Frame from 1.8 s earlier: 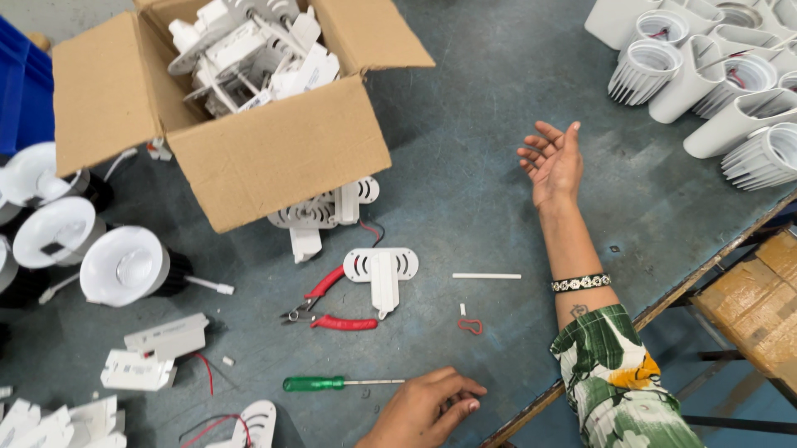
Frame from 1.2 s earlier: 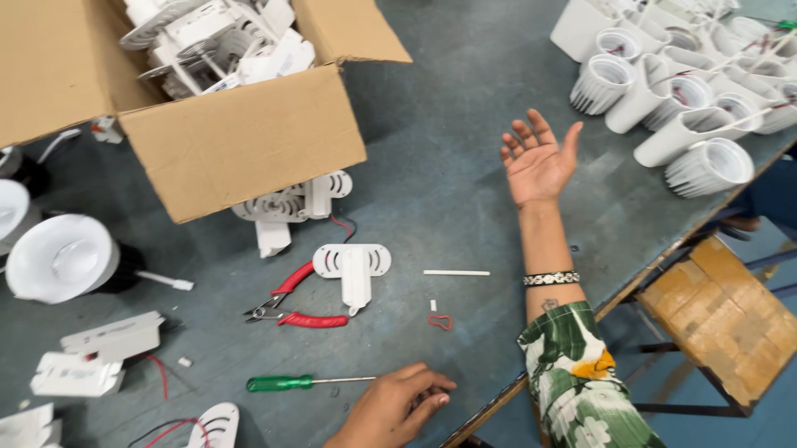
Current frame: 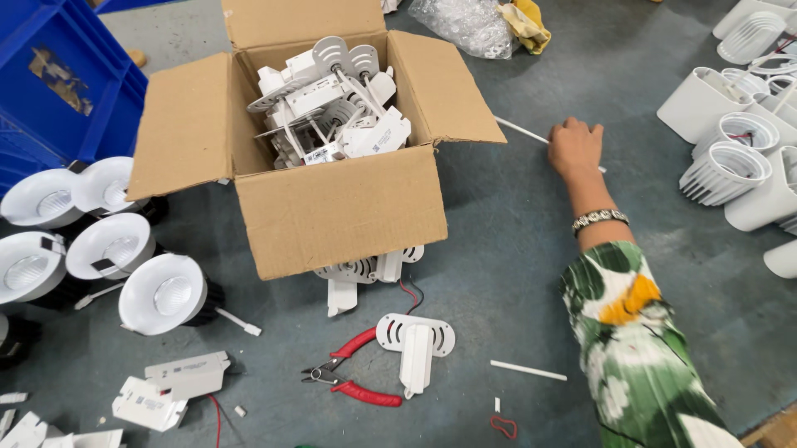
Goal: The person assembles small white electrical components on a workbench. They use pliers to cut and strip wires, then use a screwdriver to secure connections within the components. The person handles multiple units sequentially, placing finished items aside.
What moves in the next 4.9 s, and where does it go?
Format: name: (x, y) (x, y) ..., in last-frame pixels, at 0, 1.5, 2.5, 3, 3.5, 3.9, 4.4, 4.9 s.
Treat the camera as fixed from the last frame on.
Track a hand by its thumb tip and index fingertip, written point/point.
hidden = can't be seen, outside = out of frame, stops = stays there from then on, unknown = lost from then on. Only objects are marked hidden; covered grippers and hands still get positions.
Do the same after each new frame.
red-handled cutting pliers: (341, 372) (341, 372) (328, 356) (292, 438) outside outside outside outside
white sleeving tube: (545, 142) outside outside outside outside outside outside outside
right hand: (556, 138)/(554, 139) outside/(330, 417) (328, 429)/(292, 390) outside outside outside outside outside

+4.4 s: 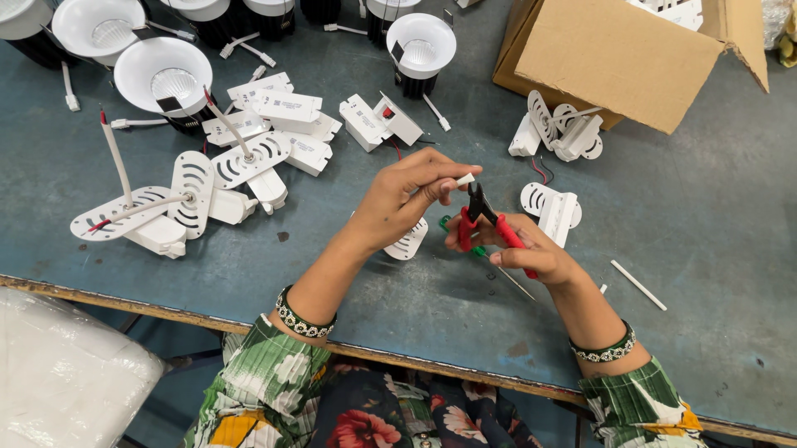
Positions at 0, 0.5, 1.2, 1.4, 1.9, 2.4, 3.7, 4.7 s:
red-handled cutting pliers: (483, 221) (486, 226) (488, 219) (501, 206) (463, 207) (496, 204) stops
white sleeving tube: (455, 185) (452, 210) (460, 190) (456, 174) (359, 126) (349, 125) (400, 166) (360, 161)
white driver with slotted oval plate and wires: (406, 240) (406, 240) (406, 240) (406, 240) (406, 240) (385, 238) (400, 224) (422, 234)
left hand: (456, 185)/(475, 171) (457, 208)/(482, 173) (449, 197)/(481, 178) (445, 182)/(468, 163) (339, 106)/(341, 81) (319, 105)/(316, 91) (421, 169)/(423, 164) (397, 170)/(399, 160)
right hand: (499, 264)/(457, 223) (506, 266)/(447, 231) (478, 247)/(464, 243) (497, 239)/(472, 214) (467, 211)/(475, 182) (424, 187)/(410, 182) (421, 191)/(414, 203) (436, 182)/(421, 201)

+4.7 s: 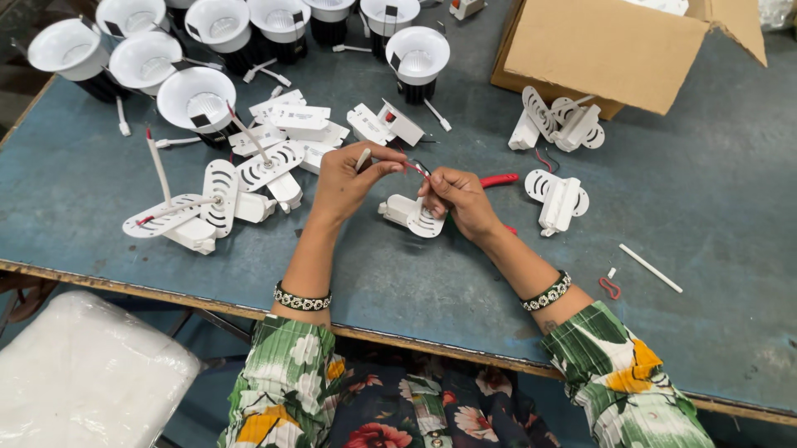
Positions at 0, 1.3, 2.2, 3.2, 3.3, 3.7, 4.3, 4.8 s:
white sleeving tube: (364, 158) (391, 176) (360, 130) (379, 153) (381, 153) (383, 149) (384, 164) (385, 163)
white driver with slotted oval plate and wires: (416, 215) (454, 229) (456, 220) (453, 219) (454, 219) (458, 218) stops
left hand: (398, 165)/(399, 156) (418, 183)/(423, 173) (383, 146)/(382, 116) (357, 137)/(370, 122) (359, 139)/(372, 123) (401, 155)/(407, 139) (408, 159)/(408, 161) (419, 166)/(413, 165)
right hand: (437, 174)/(425, 194) (443, 185)/(441, 213) (453, 170)/(446, 165) (442, 185)/(446, 181) (442, 185)/(446, 181) (443, 186)/(450, 182) stops

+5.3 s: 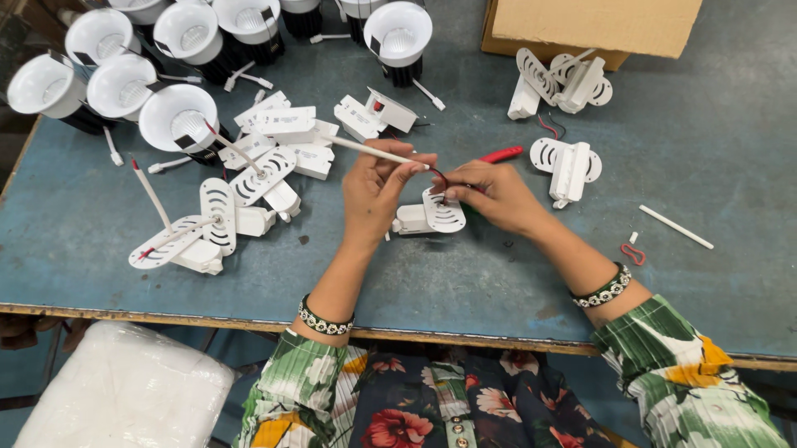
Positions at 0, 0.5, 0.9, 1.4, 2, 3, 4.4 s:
white sleeving tube: (377, 152) (418, 133) (422, 139) (416, 149) (427, 172) (446, 196) (432, 200)
white driver with slotted oval plate and wires: (433, 213) (429, 218) (431, 222) (430, 229) (439, 234) (435, 235) (430, 232)
left hand: (412, 163)/(407, 148) (442, 167)/(431, 158) (452, 172)/(436, 170) (440, 183)/(423, 186) (448, 214)/(429, 200) (444, 205)/(445, 190) (436, 205)/(430, 195)
right hand: (448, 190)/(437, 179) (450, 237)/(440, 196) (437, 220)/(437, 201) (439, 235)/(435, 202) (443, 275)/(428, 194) (439, 275)/(421, 192) (434, 270)/(418, 195)

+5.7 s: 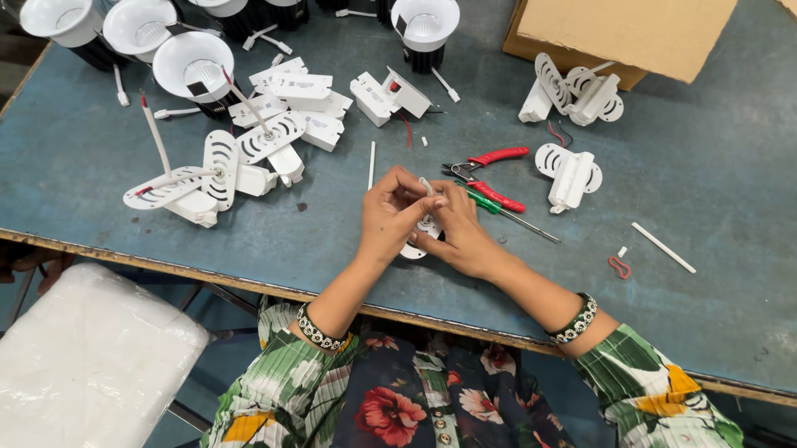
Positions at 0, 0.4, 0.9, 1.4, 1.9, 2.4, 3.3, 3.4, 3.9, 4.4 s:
red-handled cutting pliers: (482, 174) (482, 174) (481, 173) (504, 155) (506, 189) (507, 195) (480, 154) stops
white sleeving tube: (430, 193) (429, 184) (425, 191) (430, 192) (432, 196) (437, 197) (431, 195) (430, 199) (430, 216) (430, 214)
left hand: (437, 199)/(422, 194) (432, 185)/(442, 168) (430, 188)/(436, 174) (435, 195)/(444, 185) (442, 198)/(449, 190) (447, 202)/(452, 191) (437, 203)/(436, 191) (438, 206)/(432, 193) (449, 218)/(432, 208) (442, 215)/(437, 200)
right hand: (411, 241)/(414, 195) (420, 242)/(427, 187) (475, 211)/(494, 150) (503, 201)/(509, 134) (522, 228)/(502, 154) (530, 227)/(506, 171) (469, 186)/(487, 128) (463, 201)/(462, 152) (436, 261)/(429, 194) (436, 251)/(430, 199)

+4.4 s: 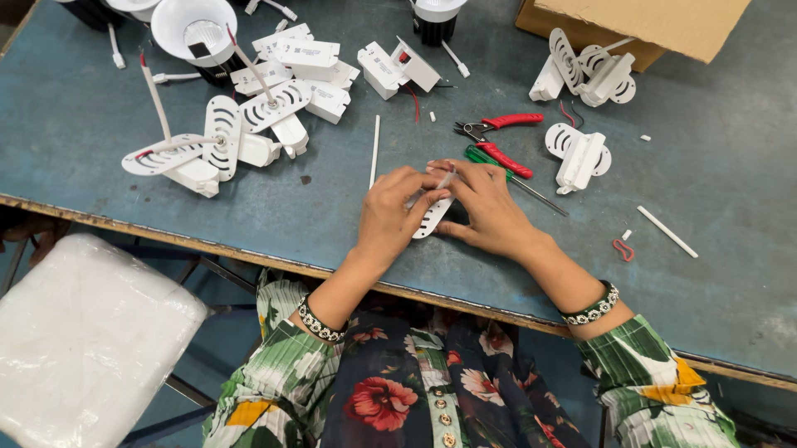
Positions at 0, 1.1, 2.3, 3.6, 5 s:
red-handled cutting pliers: (493, 137) (493, 137) (493, 137) (493, 137) (504, 172)
white sleeving tube: (438, 189) (463, 144) stops
white sleeving tube piece: (375, 152) (375, 152) (375, 152) (373, 154) (444, 165)
white driver with slotted oval plate and wires: (431, 215) (447, 161) (423, 150) stops
white driver with slotted oval plate and wires: (579, 156) (579, 156) (576, 146) (456, 207) (456, 207)
left hand: (447, 194)/(442, 179) (395, 254)/(390, 227) (381, 280)/(381, 267) (369, 173)/(369, 158) (433, 179)/(451, 159)
right hand: (437, 232)/(434, 178) (450, 199)/(459, 150) (564, 151)/(603, 129) (561, 173)/(564, 132) (507, 200)/(503, 132)

